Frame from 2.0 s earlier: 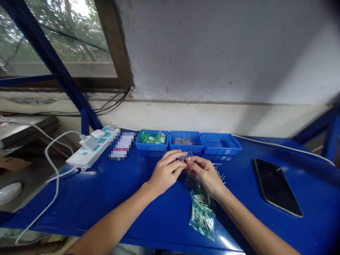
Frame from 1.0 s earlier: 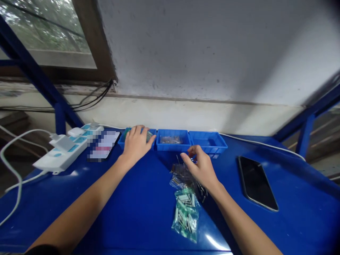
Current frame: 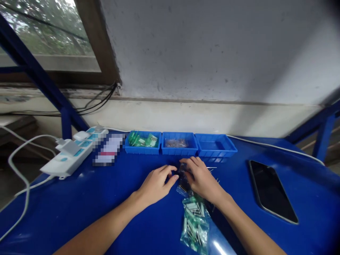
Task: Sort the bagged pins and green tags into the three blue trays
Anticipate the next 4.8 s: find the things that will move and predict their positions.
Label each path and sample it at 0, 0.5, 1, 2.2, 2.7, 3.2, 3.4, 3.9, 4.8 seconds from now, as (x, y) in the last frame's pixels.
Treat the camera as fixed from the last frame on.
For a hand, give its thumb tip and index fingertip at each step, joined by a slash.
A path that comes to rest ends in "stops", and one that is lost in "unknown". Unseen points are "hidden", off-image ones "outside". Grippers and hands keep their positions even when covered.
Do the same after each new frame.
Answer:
small clear pin bag: (182, 171) (172, 171) (186, 155) hidden hidden hidden hidden hidden hidden
small clear pin bag: hidden hidden hidden (174, 166) (173, 156) (172, 162) (174, 167) (169, 161) hidden
left hand: (176, 174)/(177, 171) (171, 167)/(172, 169) (178, 181)/(181, 172) (172, 172)/(172, 165) (160, 160)/(161, 160) (164, 164)/(167, 161) (167, 167)/(173, 163) (163, 157)/(164, 157) (172, 183)/(173, 173)
right hand: (187, 172)/(179, 163) (182, 177)/(174, 174) (193, 156)/(193, 158) (183, 170)/(174, 162) (192, 162)/(188, 159) (181, 164)/(172, 169) (178, 164)/(175, 170) (181, 171)/(171, 168) (182, 170)/(180, 166)

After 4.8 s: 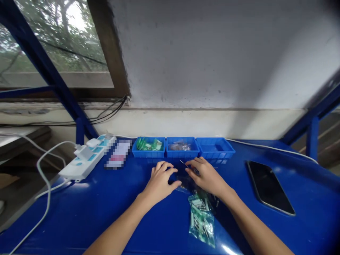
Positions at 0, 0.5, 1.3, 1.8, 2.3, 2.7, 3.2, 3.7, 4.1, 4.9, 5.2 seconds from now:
green bags of pins: (202, 220) (202, 220) (202, 220) (202, 220) (189, 189) (186, 187) (163, 193) (161, 191) (161, 191) (157, 189) (152, 189)
clear bags of brown pins: (187, 185) (187, 185) (187, 185) (187, 185) (199, 189) (200, 184) (178, 186) (181, 192) (181, 192) (170, 179) (166, 174)
pile of loose metal pins: (213, 180) (213, 180) (213, 180) (213, 180) (207, 174) (205, 179) (199, 182) (190, 189) stops
small clear pin bag: hidden (177, 163) (178, 167) (206, 145) hidden hidden hidden hidden hidden hidden hidden
left hand: (179, 181)/(179, 173) (168, 165)/(170, 166) (174, 164)/(174, 166) (192, 193)/(195, 177) (188, 190)/(198, 176) (195, 182)/(195, 166) (168, 172)/(176, 168) (160, 168)/(162, 171) (165, 165)/(166, 171) (192, 197)/(195, 192) (184, 188)/(187, 190)
right hand: (187, 168)/(185, 165) (185, 159)/(183, 170) (187, 169)/(180, 166) (208, 147)/(209, 147) (199, 177)/(194, 158) (199, 202)/(193, 163) (174, 205)/(171, 166) (170, 181)/(169, 169) (176, 169)/(173, 170) (210, 146)/(214, 146) (188, 160)/(187, 158)

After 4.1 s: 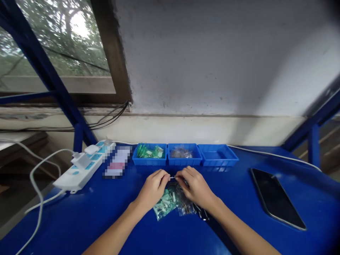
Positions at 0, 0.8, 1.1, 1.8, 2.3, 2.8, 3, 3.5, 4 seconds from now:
green bags of pins: (166, 203) (160, 201) (155, 202) (161, 209) stops
clear bags of brown pins: (185, 203) (174, 190) (169, 185) (179, 198) stops
single metal pin: hidden hidden hidden hidden hidden (183, 179) (180, 178) (177, 183) (176, 181)
left hand: (169, 175)/(170, 182) (199, 212)/(201, 205) (189, 201)/(193, 203) (172, 179)/(175, 181) (174, 180)/(176, 178) (179, 183)/(180, 192) (174, 178)/(175, 187) (170, 177)/(167, 187) (170, 176)/(168, 189)
right hand: (180, 179)/(177, 181) (215, 155)/(219, 154) (192, 170)/(191, 167) (183, 180)/(183, 174) (184, 176)/(182, 180) (188, 174)/(186, 178) (188, 175)/(186, 179) (180, 186)/(180, 188) (186, 184)/(180, 182)

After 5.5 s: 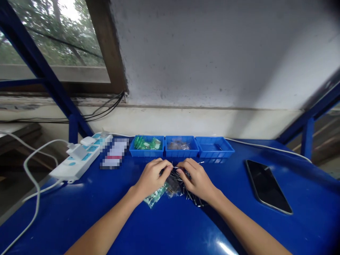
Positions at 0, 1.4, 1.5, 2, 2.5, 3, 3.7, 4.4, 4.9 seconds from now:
single metal pin: (175, 167) (177, 168) (182, 161) hidden hidden hidden hidden hidden hidden
single metal pin: hidden hidden hidden (168, 167) (175, 167) (174, 168) (172, 163) (177, 166) hidden
left hand: (171, 167)/(173, 172) (172, 168)/(172, 170) (169, 167)/(172, 166) (164, 166)/(166, 168) (171, 166)/(173, 169) (171, 164)/(171, 172) (166, 164)/(167, 166) (173, 166)/(175, 166) (178, 172)/(180, 173)
right hand: (180, 171)/(177, 170) (181, 170)/(181, 172) (191, 162)/(190, 164) (187, 162)/(188, 151) (180, 168)/(178, 169) (181, 166)/(180, 169) (181, 167)/(178, 163) (181, 169)/(179, 170) (215, 145)/(217, 141)

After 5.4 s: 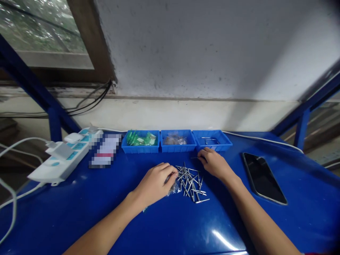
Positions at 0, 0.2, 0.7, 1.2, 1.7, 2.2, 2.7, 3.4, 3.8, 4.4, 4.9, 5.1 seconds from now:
single metal pin: (194, 157) (182, 161) (175, 165) (176, 168) (173, 165) (208, 142) hidden hidden hidden hidden hidden hidden
single metal pin: hidden hidden hidden hidden hidden hidden hidden (178, 170) (174, 165) (173, 164) (175, 164) (184, 154)
left hand: (176, 173)/(178, 178) (173, 169)/(175, 166) (171, 167)/(172, 173) (171, 168)/(173, 171) (166, 162)/(166, 170) (157, 160)/(159, 156) (162, 170)/(168, 173) (176, 172)/(175, 175) (168, 164)/(167, 172) (167, 163)/(167, 171) (169, 165)/(172, 168) (170, 164)/(172, 163)
right hand: (201, 157)/(198, 158) (190, 161)/(188, 163) (182, 165)/(180, 168) (180, 167)/(180, 172) (181, 166)/(178, 167) (207, 146)/(208, 143) (191, 167)/(190, 171) (180, 163)/(177, 162) (179, 168)/(176, 167) (181, 169)/(175, 162) (182, 168)/(179, 168) (195, 156)/(194, 158)

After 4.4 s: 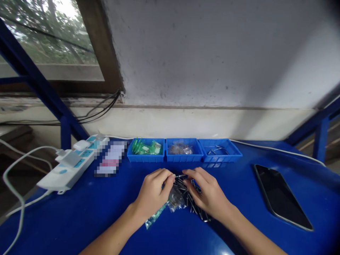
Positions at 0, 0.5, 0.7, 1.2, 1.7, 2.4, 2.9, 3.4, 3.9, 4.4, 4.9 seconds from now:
single metal pin: (180, 176) (182, 176) (192, 166) hidden hidden hidden hidden hidden hidden hidden hidden
left hand: (173, 175)/(173, 184) (176, 178)/(179, 180) (176, 175)/(178, 174) (175, 176)/(176, 181) (186, 181)/(187, 180) (182, 179)/(185, 169) (181, 177)/(187, 173) (179, 178)/(185, 184) (175, 176)/(182, 177) (180, 176)/(185, 173) (177, 172)/(178, 179)
right hand: (188, 182)/(182, 174) (189, 181)/(186, 180) (203, 168)/(202, 170) (196, 168)/(194, 163) (193, 171)/(189, 174) (193, 181)/(181, 174) (190, 183)/(181, 169) (189, 182)/(183, 171) (189, 180)/(185, 173) (190, 176)/(189, 176) (191, 179)/(189, 180)

